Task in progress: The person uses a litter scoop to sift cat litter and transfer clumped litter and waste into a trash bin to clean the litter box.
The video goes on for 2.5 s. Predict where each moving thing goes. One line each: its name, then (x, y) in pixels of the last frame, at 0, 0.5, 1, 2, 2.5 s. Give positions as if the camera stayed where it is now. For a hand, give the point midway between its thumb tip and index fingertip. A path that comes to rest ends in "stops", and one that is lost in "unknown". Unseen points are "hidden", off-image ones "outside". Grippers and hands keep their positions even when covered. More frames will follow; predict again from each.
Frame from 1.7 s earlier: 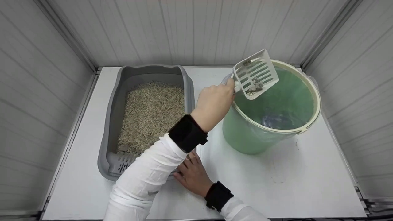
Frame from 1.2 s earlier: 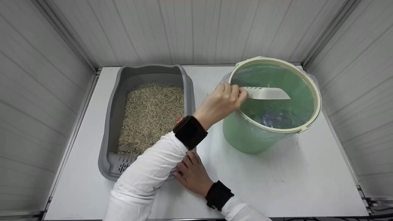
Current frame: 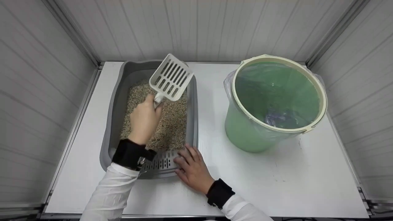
white slotted litter scoop: (170, 80) (137, 117) (136, 125) (141, 125) (140, 125)
left hand: (158, 103) (124, 136) (115, 140) (119, 140) (118, 138)
right hand: (174, 164) (173, 163) (147, 166) (145, 163) (144, 161)

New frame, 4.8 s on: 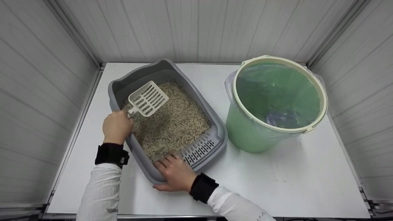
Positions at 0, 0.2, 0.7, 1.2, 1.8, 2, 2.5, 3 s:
gray plastic litter box: hidden (163, 121) (159, 119) (156, 116) (152, 115) (151, 115) (155, 115) (151, 115)

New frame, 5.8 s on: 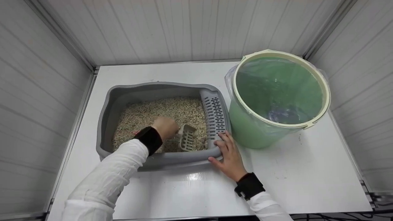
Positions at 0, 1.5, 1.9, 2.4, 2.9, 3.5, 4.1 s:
white slotted litter scoop: (187, 138) (184, 128) (184, 121) (184, 120) (182, 119) (181, 118) (169, 108)
left hand: (167, 131) (158, 129) (159, 132) (158, 130) (153, 118) (152, 117) (142, 120)

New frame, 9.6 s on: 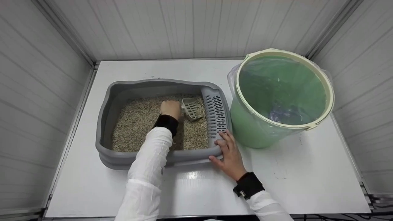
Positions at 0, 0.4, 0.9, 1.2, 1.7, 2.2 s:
white slotted litter scoop: hidden (197, 109) (196, 110) (193, 108) (182, 103) (183, 102)

